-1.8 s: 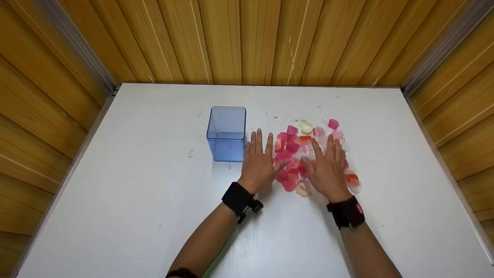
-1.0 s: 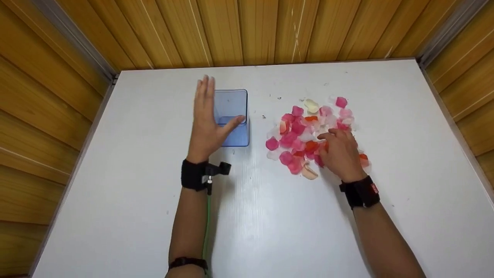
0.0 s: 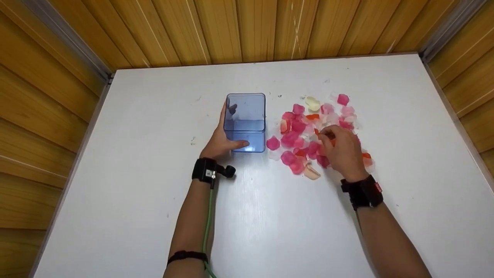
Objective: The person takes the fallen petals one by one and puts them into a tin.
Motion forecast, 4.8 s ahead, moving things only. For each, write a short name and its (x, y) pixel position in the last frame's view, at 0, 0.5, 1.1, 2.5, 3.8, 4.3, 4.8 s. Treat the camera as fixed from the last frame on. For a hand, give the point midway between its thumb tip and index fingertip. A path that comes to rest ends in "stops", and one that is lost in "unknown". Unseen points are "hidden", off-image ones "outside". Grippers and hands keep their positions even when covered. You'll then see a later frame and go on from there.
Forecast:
clear blue plastic container: (245, 123) (255, 126) stops
orange-red petal: (319, 134) (307, 120) (266, 125) (257, 129) stops
pale pinkish-white petal: hidden hidden hidden hidden (318, 129) (328, 108) (317, 118)
orange and white petal: (313, 118) (313, 118) (313, 118) (313, 118) (313, 118) (314, 109) (293, 138)
left hand: (242, 124) (251, 127) stops
right hand: (324, 137) (314, 124) (273, 120) (312, 113) (326, 125) (339, 107) (327, 119)

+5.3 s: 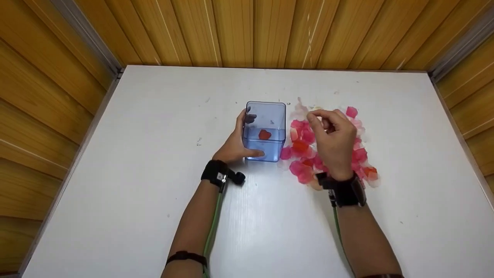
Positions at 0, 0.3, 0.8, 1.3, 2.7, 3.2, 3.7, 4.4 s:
pale pinkish-white petal: (303, 109) (264, 129) (269, 152) (269, 152) (269, 152) (269, 152) (269, 152) hidden
small white petal: hidden hidden hidden (320, 137) (319, 135) (291, 118) hidden hidden
right hand: (312, 118) (279, 129) (310, 121) (325, 133) (321, 129) (301, 120) (294, 121) (301, 149)

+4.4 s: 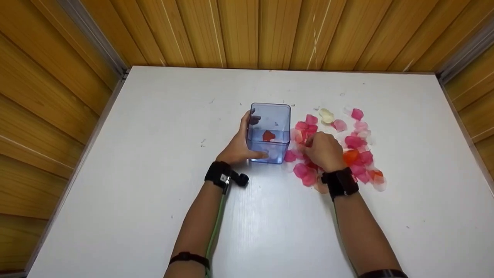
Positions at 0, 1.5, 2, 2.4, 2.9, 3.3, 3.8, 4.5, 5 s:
orange and white petal: (303, 145) (287, 125) (282, 139) stops
pink petal: hidden hidden hidden (314, 149) (314, 146) (306, 129) (274, 132) hidden hidden
right hand: (306, 151) (291, 128) (308, 124) (318, 147) (317, 147) (315, 130) (287, 135) (310, 140) (305, 155)

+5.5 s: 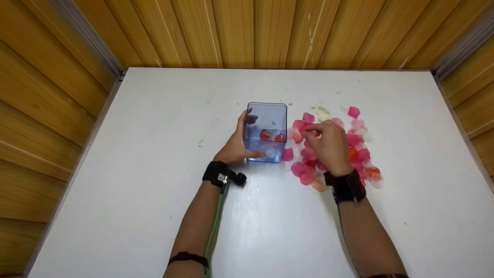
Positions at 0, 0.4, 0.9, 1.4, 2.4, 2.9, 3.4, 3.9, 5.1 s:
deep pink petal: (306, 134) (275, 128) (264, 132) stops
white petal: hidden hidden hidden (325, 142) (323, 130) (275, 130) (272, 139) stops
bright pink petal: (351, 139) (351, 139) (351, 139) (351, 139) (351, 139) (351, 139) (351, 139) (349, 139) (292, 121)
right hand: (307, 133) (283, 131) (293, 129) (333, 146) (329, 131) (286, 132) (299, 128) (353, 134) (299, 124)

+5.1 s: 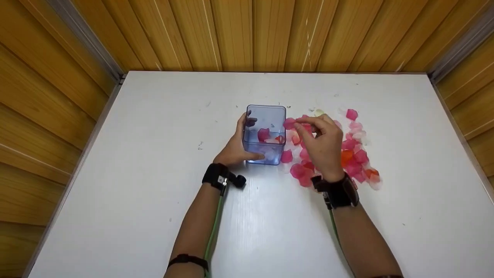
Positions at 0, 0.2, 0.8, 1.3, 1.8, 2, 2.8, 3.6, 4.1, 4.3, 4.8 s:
bright pink petal: (290, 124) (268, 135) hidden hidden hidden hidden hidden hidden hidden hidden hidden
pink and white petal: (359, 135) (359, 135) (358, 135) (358, 135) (354, 120) (332, 111) (265, 138) stops
light pink petal: (355, 127) (355, 127) (355, 127) (355, 127) (355, 127) (355, 127) (355, 127) (355, 127) (351, 137) stops
right hand: (298, 126) (279, 134) (324, 119) (368, 130) (366, 119) (344, 112) (291, 128) (359, 132) (357, 141) (358, 139) (356, 137)

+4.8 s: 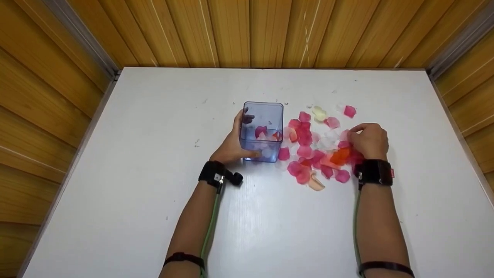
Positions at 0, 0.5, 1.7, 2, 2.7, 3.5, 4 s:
light pink petal: (346, 135) (311, 121) hidden hidden hidden hidden hidden
translucent white petal: hidden hidden hidden (341, 134) (338, 135) (264, 133) hidden
right hand: (354, 134) (325, 116) (340, 125) (348, 136) (344, 139) (275, 131) (296, 115)

